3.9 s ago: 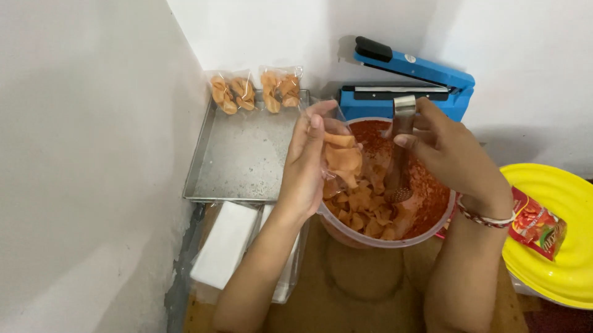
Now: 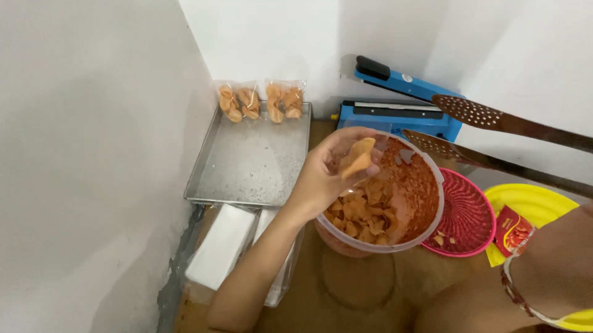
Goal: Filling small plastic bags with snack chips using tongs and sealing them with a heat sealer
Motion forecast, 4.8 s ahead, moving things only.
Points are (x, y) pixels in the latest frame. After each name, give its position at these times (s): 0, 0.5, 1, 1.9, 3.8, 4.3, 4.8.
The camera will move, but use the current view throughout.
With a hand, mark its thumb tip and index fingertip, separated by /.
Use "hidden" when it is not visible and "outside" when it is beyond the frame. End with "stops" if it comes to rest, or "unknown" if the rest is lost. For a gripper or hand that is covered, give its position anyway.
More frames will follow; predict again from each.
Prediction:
metal tongs: hidden hidden (487, 159) (375, 161) hidden (503, 161) (403, 173)
small clear plastic bag of chips: (358, 157) (357, 160) (354, 154) (341, 145) (375, 167) (353, 145) (350, 155)
left hand: (378, 168)/(378, 138) (372, 159)/(372, 134) (365, 150)/(365, 120) (367, 161)/(345, 108) (387, 191)/(373, 153) (358, 159)/(364, 122) (357, 152)/(362, 126)

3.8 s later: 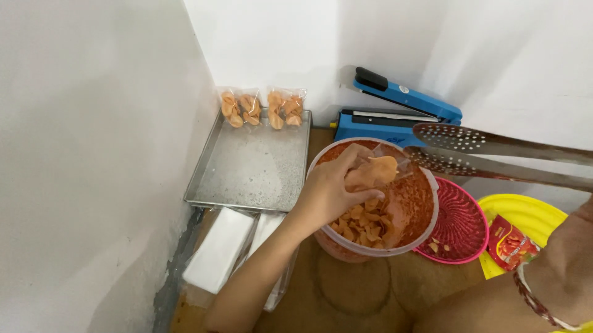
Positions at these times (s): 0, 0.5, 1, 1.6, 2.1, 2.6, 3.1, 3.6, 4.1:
metal tongs: hidden (494, 169) (400, 179) (410, 185) stops
small clear plastic bag of chips: (373, 172) (353, 151) (350, 160) (357, 167) (351, 169) (350, 177) (363, 167) (363, 179) (358, 191)
left hand: (385, 196)/(372, 159) (358, 164)/(363, 128) (357, 157)/(361, 133) (353, 150)/(371, 132) (359, 150)/(363, 139) (356, 151)/(363, 142) (356, 148)/(360, 125) (369, 157)/(372, 151) (364, 153)/(374, 152)

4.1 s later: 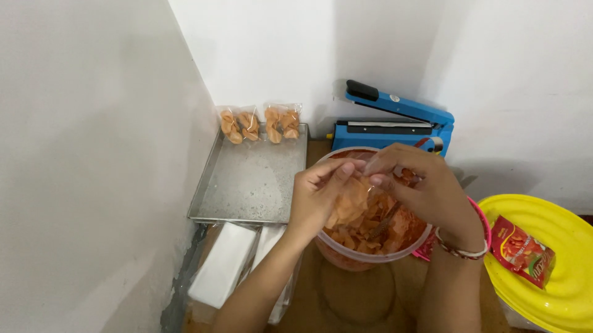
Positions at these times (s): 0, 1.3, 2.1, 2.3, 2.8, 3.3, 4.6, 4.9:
small clear plastic bag of chips: (350, 199) (359, 186) (367, 170) (358, 167) (358, 183) (357, 194) (357, 204) (361, 209)
left hand: (353, 162)/(363, 161) (380, 182)/(374, 158) (371, 186)/(372, 153) (358, 174)/(363, 145) (356, 172)/(359, 167) (359, 178)/(364, 168) (335, 163)/(349, 155) (339, 169)/(350, 174)
right hand: (366, 177)/(367, 178) (369, 159)/(387, 125) (399, 146)/(416, 122) (378, 166)/(378, 149) (377, 173)/(373, 162) (374, 175)/(377, 172) (381, 164)/(384, 153) (389, 171)/(387, 170)

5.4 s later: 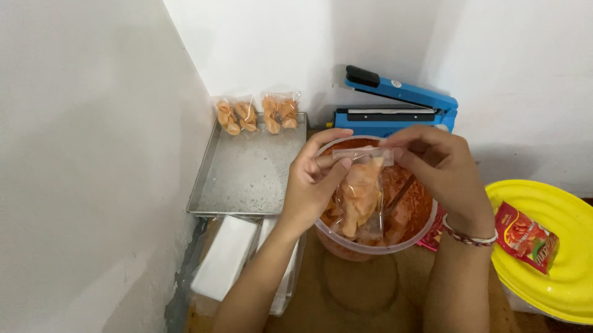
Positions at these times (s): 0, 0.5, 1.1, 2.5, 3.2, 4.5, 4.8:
small clear plastic bag of chips: (360, 191) (362, 188) (355, 188) (347, 191) (364, 198) (358, 200) (356, 200)
left hand: (349, 159)/(350, 134) (352, 157)/(355, 135) (341, 153)/(346, 122) (350, 156)/(353, 151) (351, 164)/(364, 159) (337, 162)/(353, 156) (334, 161)/(354, 156)
right hand: (394, 150)/(386, 147) (379, 146)/(383, 150) (376, 153)/(386, 151) (370, 161)/(376, 166) (370, 170)/(372, 163) (386, 164)/(390, 169) (386, 165)/(389, 171)

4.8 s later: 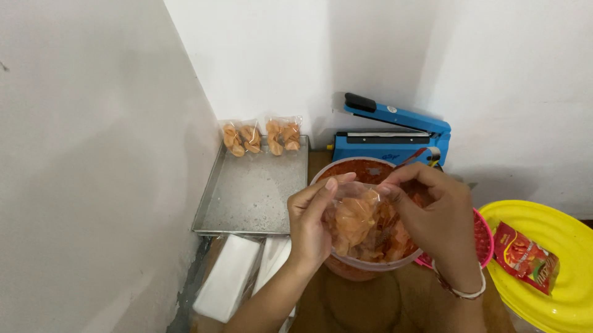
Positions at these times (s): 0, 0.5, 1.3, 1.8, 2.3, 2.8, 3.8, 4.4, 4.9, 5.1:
small clear plastic bag of chips: (356, 218) (359, 220) (359, 212) (323, 183) (316, 186) (314, 184) (317, 181) (476, 145) (398, 149) (385, 149)
left hand: (335, 181)/(353, 177) (338, 183)/(355, 176) (360, 188)/(367, 184) (313, 168)/(317, 161) (310, 166)/(314, 161) (309, 164)/(310, 159) (299, 158)/(314, 152) (305, 167)/(300, 161) (273, 130)/(296, 143) (307, 115)/(317, 128)
right hand: (382, 186)/(386, 191) (391, 188)/(392, 192) (387, 179)/(391, 184) (315, 228)/(309, 184) (315, 216)/(308, 172) (310, 213)/(310, 168) (311, 207)/(308, 165) (457, 172)/(498, 112) (390, 147)/(390, 139) (379, 155)/(376, 141)

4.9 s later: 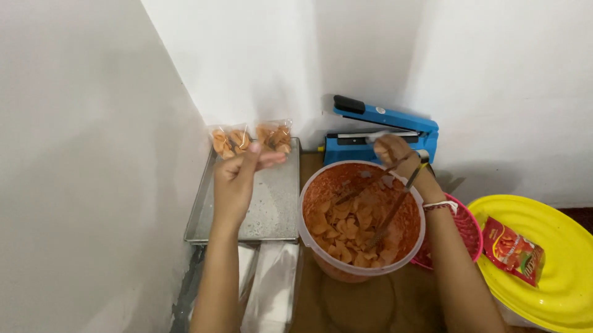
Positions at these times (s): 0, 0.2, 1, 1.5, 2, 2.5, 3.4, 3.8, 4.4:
small clear plastic bag of chips: (385, 150) (372, 150) (363, 147) stops
left hand: (256, 141)/(281, 153) (292, 122)/(303, 135) (349, 144)/(357, 139) (357, 149)/(356, 139) (351, 144)/(354, 134) (329, 122)/(342, 103) (324, 131)/(339, 113) stops
right hand: (378, 148)/(378, 141) (367, 157)/(364, 143) (359, 161)/(363, 140) stops

